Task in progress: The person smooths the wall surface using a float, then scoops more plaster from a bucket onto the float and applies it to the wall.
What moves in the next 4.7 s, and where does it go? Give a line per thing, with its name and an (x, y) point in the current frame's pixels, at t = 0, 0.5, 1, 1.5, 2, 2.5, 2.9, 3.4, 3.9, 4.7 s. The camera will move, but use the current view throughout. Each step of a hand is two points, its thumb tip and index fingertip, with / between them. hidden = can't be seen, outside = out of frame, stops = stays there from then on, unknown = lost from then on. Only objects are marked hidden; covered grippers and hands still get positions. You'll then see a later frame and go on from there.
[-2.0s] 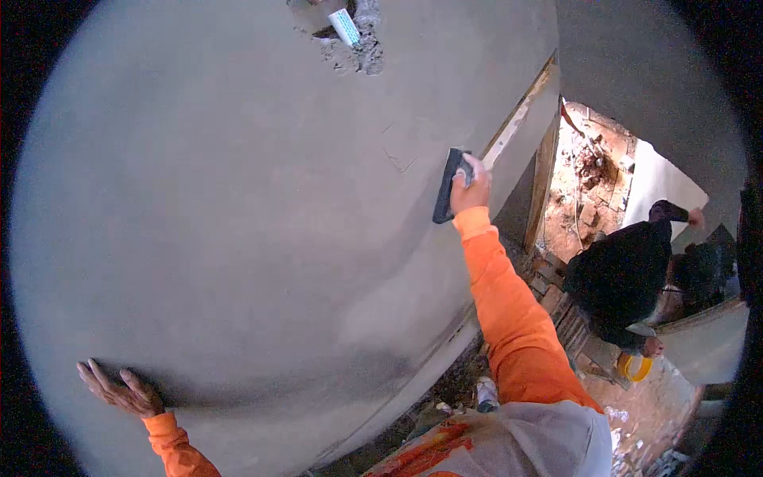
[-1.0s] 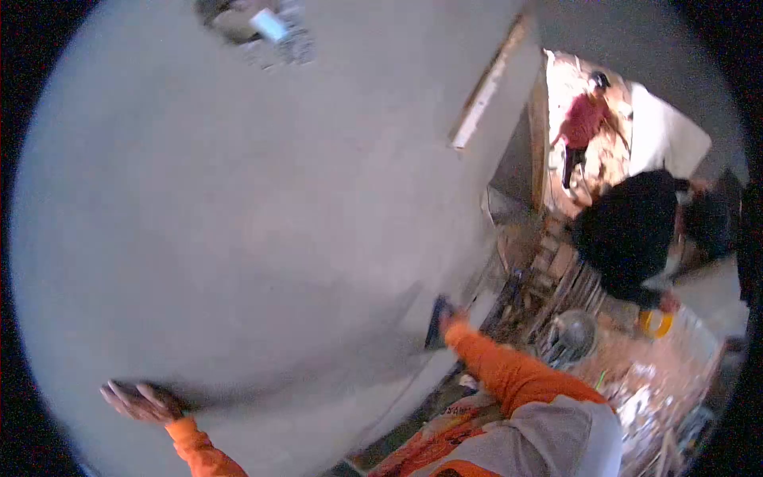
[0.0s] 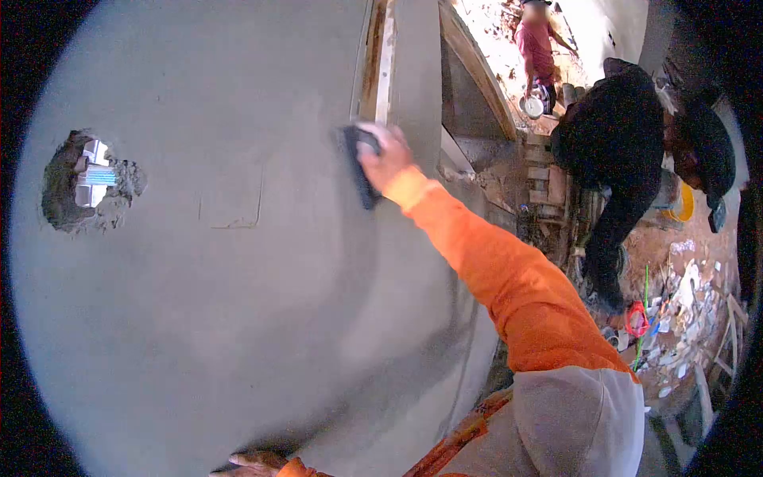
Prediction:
dark rectangular plastering float: (361, 166) (438, 214) (414, 173) (398, 169) (384, 180) (387, 175) (383, 202) (373, 189) (434, 212) (318, 101)
right hand: (367, 149)/(366, 128) (439, 193)/(446, 184) (419, 151)/(412, 141) (400, 140)/(390, 135) (383, 157)/(375, 139) (390, 158)/(388, 139) (385, 182)/(383, 164) (376, 176)/(376, 154) (436, 193)/(439, 182) (307, 74)/(304, 46)

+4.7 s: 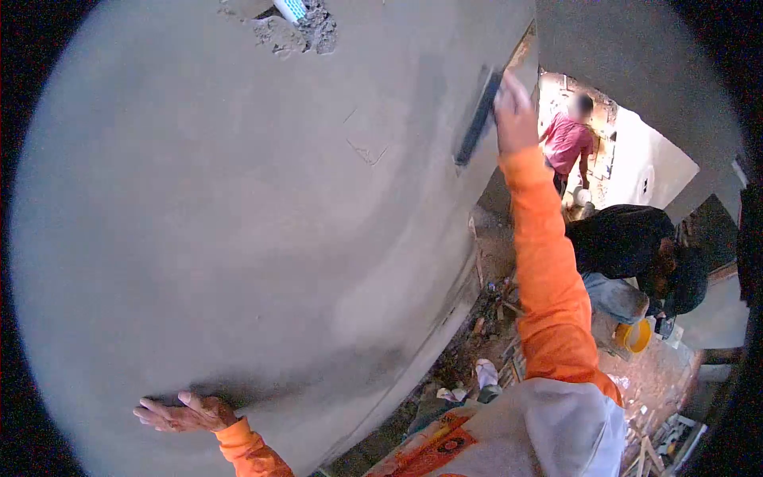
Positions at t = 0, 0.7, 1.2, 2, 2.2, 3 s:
dark rectangular plastering float: (478, 117) (460, 191) (433, 301) (438, 197) (437, 229) (465, 186)
left hand: (181, 393)/(141, 393) (187, 392)/(147, 397) (188, 390)/(151, 395) (216, 389)/(197, 395) (204, 390)/(164, 396) (186, 387)/(147, 393)
right hand: (491, 97)/(495, 75) (460, 194)/(466, 175) (435, 284)/(439, 272) (448, 180)/(451, 169) (448, 212)/(453, 192) (465, 193)/(474, 179)

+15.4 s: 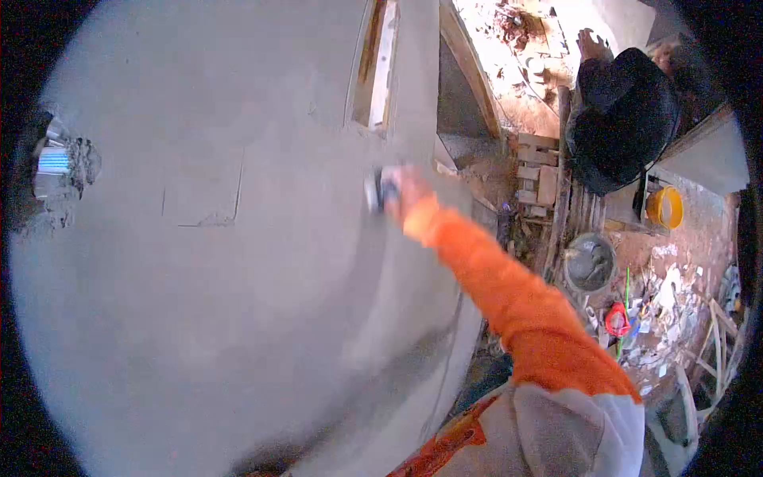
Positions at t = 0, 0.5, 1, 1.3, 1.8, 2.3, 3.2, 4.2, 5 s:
dark rectangular plastering float: hidden (355, 180) (343, 136) (388, 306) (413, 386) (594, 268) (509, 398) hidden (523, 307)
metal mason's trowel: (582, 255) (582, 255) (582, 255) (582, 255) (582, 255) (582, 255) (582, 255) (585, 249) (596, 275)

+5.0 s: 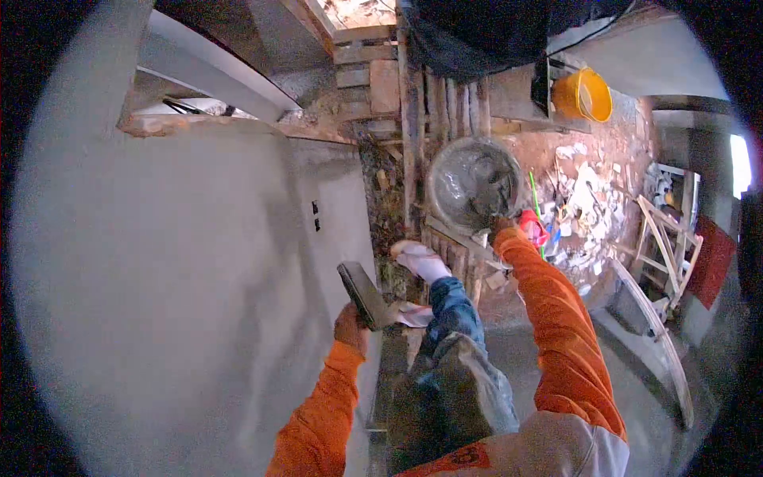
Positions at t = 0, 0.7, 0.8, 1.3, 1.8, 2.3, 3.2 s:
dark rectangular plastering float: (364, 296) (417, 215) (438, 207) (478, 197) (463, 221) (441, 269) hidden
metal mason's trowel: (494, 203) (499, 219) (512, 219) (517, 235) (520, 231) (500, 214) (500, 214)
left hand: (366, 305)/(370, 301) (401, 223)/(406, 215) (420, 215)/(422, 206) (449, 206)/(455, 198) (436, 223)/(453, 219) (437, 255)/(456, 245) unknown
right hand: (491, 229)/(493, 222) (512, 273)/(514, 255) (519, 289)/(523, 267) (517, 312)/(534, 287) (521, 285)/(536, 268) (494, 257)/(487, 229) unknown

